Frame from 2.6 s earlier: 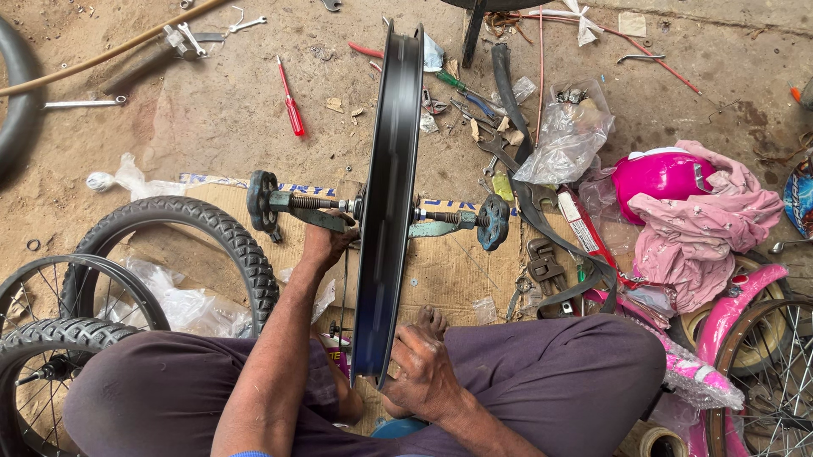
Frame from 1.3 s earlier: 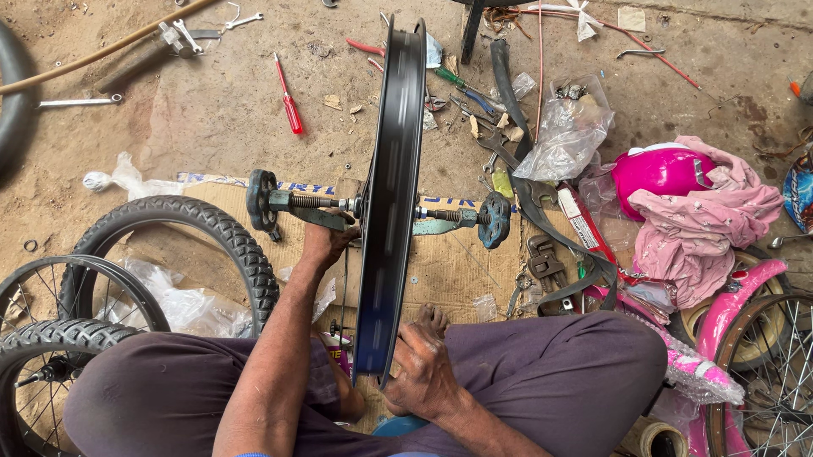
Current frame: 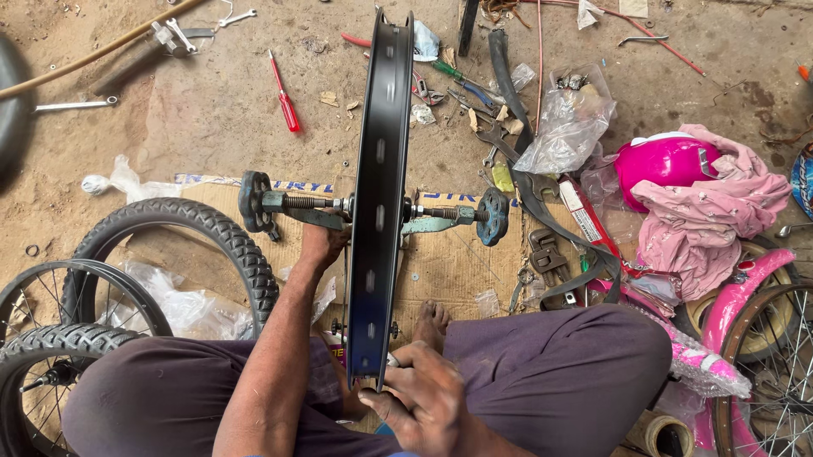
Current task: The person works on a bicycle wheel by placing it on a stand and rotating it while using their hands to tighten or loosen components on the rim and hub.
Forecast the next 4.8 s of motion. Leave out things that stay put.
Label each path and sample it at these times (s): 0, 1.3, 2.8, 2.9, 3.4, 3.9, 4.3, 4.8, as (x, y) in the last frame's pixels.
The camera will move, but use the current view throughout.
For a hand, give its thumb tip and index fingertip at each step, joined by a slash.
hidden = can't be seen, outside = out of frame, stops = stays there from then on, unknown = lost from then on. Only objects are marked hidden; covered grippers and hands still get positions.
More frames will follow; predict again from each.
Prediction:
black spoked wheel rim (wide): (381, 197) (384, 193) (388, 192) (388, 196) (396, 207) (382, 206) stops
small round metal spoke key: (393, 361) (403, 301) (404, 302) (407, 295) (422, 258) (410, 267) (408, 283) (406, 286)
left hand: (351, 228)/(349, 222) (370, 303)/(375, 297) (355, 287)/(351, 274) (348, 242)/(343, 220) (342, 321)/(364, 309) (351, 239)/(348, 227) stops
right hand: (365, 395)/(374, 375) (383, 306)/(389, 295) (387, 314)/(378, 300) (389, 302)/(380, 293) (429, 265)/(429, 249) (413, 274)/(414, 258) (406, 288)/(407, 272) (404, 293)/(404, 275)

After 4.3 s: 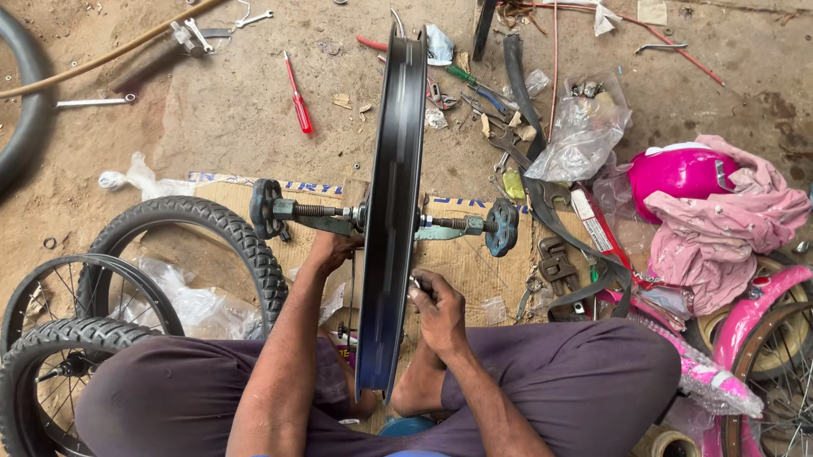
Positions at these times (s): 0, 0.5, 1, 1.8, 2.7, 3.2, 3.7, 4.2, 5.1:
black spoked wheel rim (wide): (391, 209) (391, 209) (391, 209) (391, 209) (390, 208) (390, 208) (390, 205) (394, 204) (429, 182)
small round metal spoke key: (414, 284) (412, 288) (410, 287) (409, 293) hidden hidden hidden (401, 358) hidden
left hand: (362, 237)/(358, 230) (362, 236)/(356, 232) (364, 234)/(359, 235) (364, 231)/(359, 230) (364, 234)/(359, 232) (363, 233)/(358, 228) (364, 234)/(359, 228) (360, 228)/(360, 222) (382, 287)/(386, 287)
right hand: (413, 289)/(414, 273) (410, 294)/(410, 276) (409, 295)/(410, 277) (404, 301)/(404, 284) (385, 371)/(390, 351) (367, 368)/(376, 351) (373, 355)/(381, 351) (383, 410)/(393, 377) (403, 298)/(398, 283)

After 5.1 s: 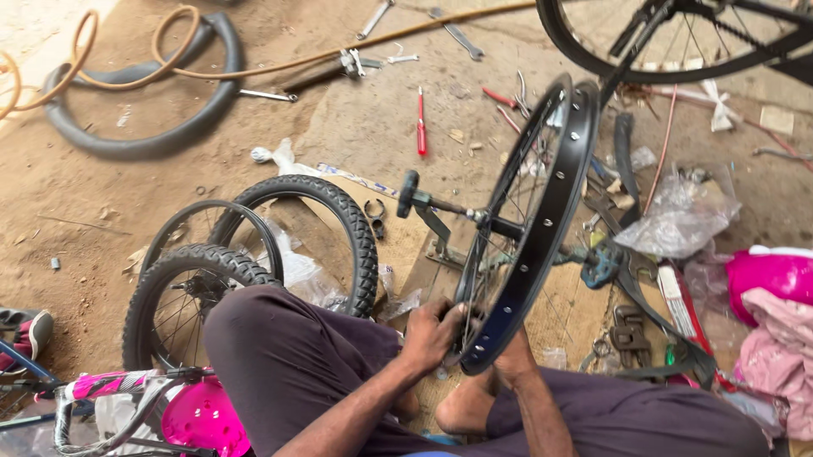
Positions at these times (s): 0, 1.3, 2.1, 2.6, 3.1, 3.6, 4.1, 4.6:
black spoked wheel rim (wide): (523, 226) (542, 182) (497, 231) (496, 232) (506, 242) (498, 241) (495, 228) (494, 226)
left hand: (462, 306)/(463, 309) (548, 233)/(524, 208) (569, 125)/(558, 74) (572, 113)/(567, 84) (578, 116)/(574, 91) (575, 118)/(563, 86) (521, 218)/(511, 167) (390, 285)/(401, 288)
right hand: (474, 325)/(472, 311) (542, 215)/(557, 237) (525, 235)/(531, 210) (536, 245)/(515, 191) (554, 246)/(526, 211) (525, 208)/(541, 218) (631, 244)/(636, 235) (529, 315)/(535, 318)

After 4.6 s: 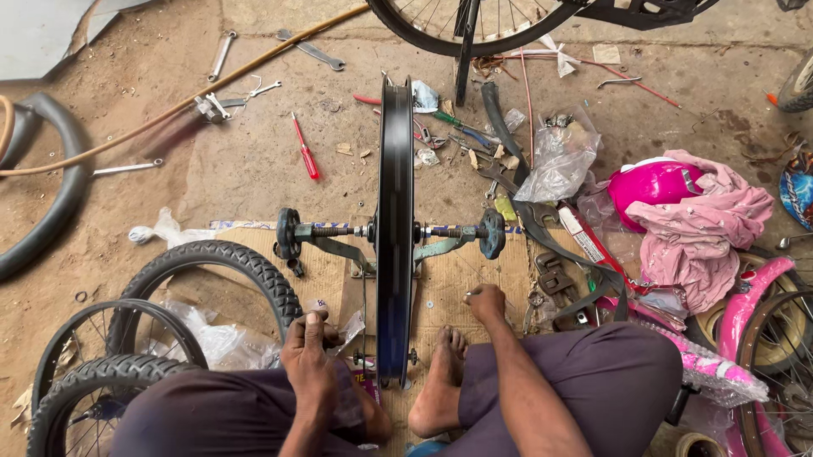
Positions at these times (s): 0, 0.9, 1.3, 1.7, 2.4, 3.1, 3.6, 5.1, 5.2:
black spoked wheel rim (wide): (395, 231) (394, 224) (391, 232) (393, 238) (382, 231) (383, 231) (387, 222) outside outside
small round metal spoke key: (470, 297) (457, 323) stops
green truing stand with handwheels: (426, 253) (426, 253) (432, 252) (433, 255) (428, 255) (404, 256) stops
small spoked wheel with knobby tire: (99, 409) (99, 409) (99, 409) (99, 409) (99, 409) (99, 409) (99, 409) hidden (176, 417)
left hand: (314, 323)/(329, 322) (426, 310)/(364, 253) (353, 307)/(365, 288) (377, 271)/(391, 271) (371, 255)/(380, 267) (377, 254)/(384, 257) (382, 258)/(391, 255) (195, 339)/(168, 321) (148, 387)/(120, 381)
right hand: (468, 297)/(474, 297) (463, 232)/(461, 228) (463, 223)/(462, 217) (463, 247)/(469, 227) (488, 194)/(499, 184) (521, 212)/(504, 227) (445, 346)/(446, 327) outside (712, 270)/(730, 265)

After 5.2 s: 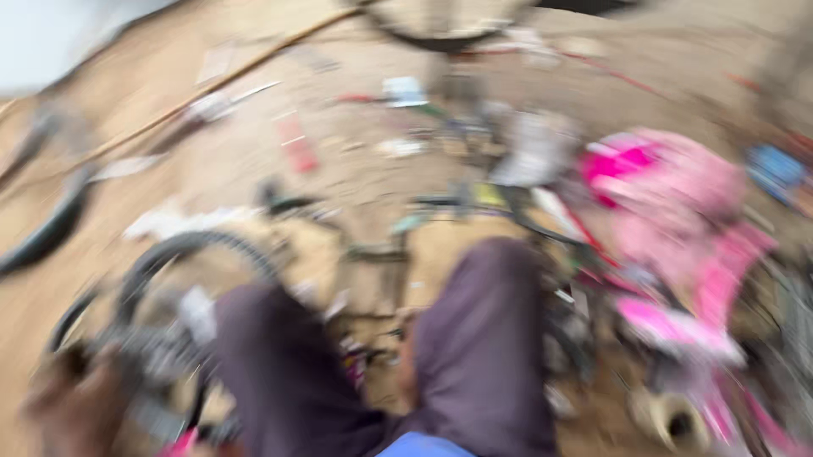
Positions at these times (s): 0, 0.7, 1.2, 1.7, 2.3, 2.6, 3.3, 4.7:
green truing stand with handwheels: (375, 254) (375, 254) (382, 244) (375, 250) (356, 244) (352, 245) (343, 254) (335, 242)
small spoked wheel with knobby tire: (146, 381) (83, 378) stops
left hand: (123, 355)/(99, 351) (109, 284)/(98, 271) (256, 174)/(279, 185) (274, 176)/(281, 182) (241, 182)/(260, 212) (233, 169)/(254, 192) (227, 192)/(247, 223) (136, 164)/(207, 164)
right hand: (667, 248)/(684, 243) (470, 158)/(473, 151) (502, 171)/(498, 176) (503, 181)/(496, 172) (465, 191)/(457, 190) (461, 184)/(450, 188) (451, 195)/(445, 175) (455, 177)/(446, 167)

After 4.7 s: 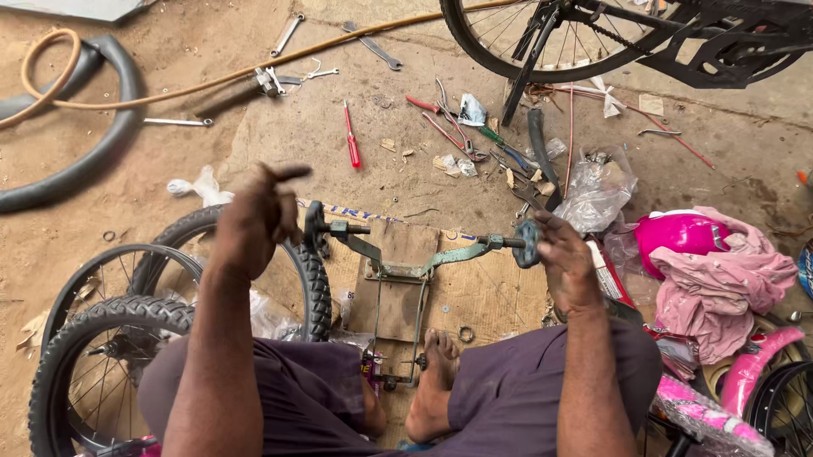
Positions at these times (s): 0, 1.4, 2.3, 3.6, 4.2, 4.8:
black plastic clamp bracket: hidden hidden hidden (331, 205) (533, 265) outside
left hand: (254, 164)/(310, 172) (306, 206)/(305, 203) (258, 182)/(261, 186) (321, 204)/(326, 197) (487, 280)/(496, 233) (402, 287)/(398, 275)
right hand: (547, 238)/(535, 224) (552, 230)/(537, 218) (545, 218)/(527, 218) (615, 274)/(610, 267) (558, 306)/(549, 260) outside

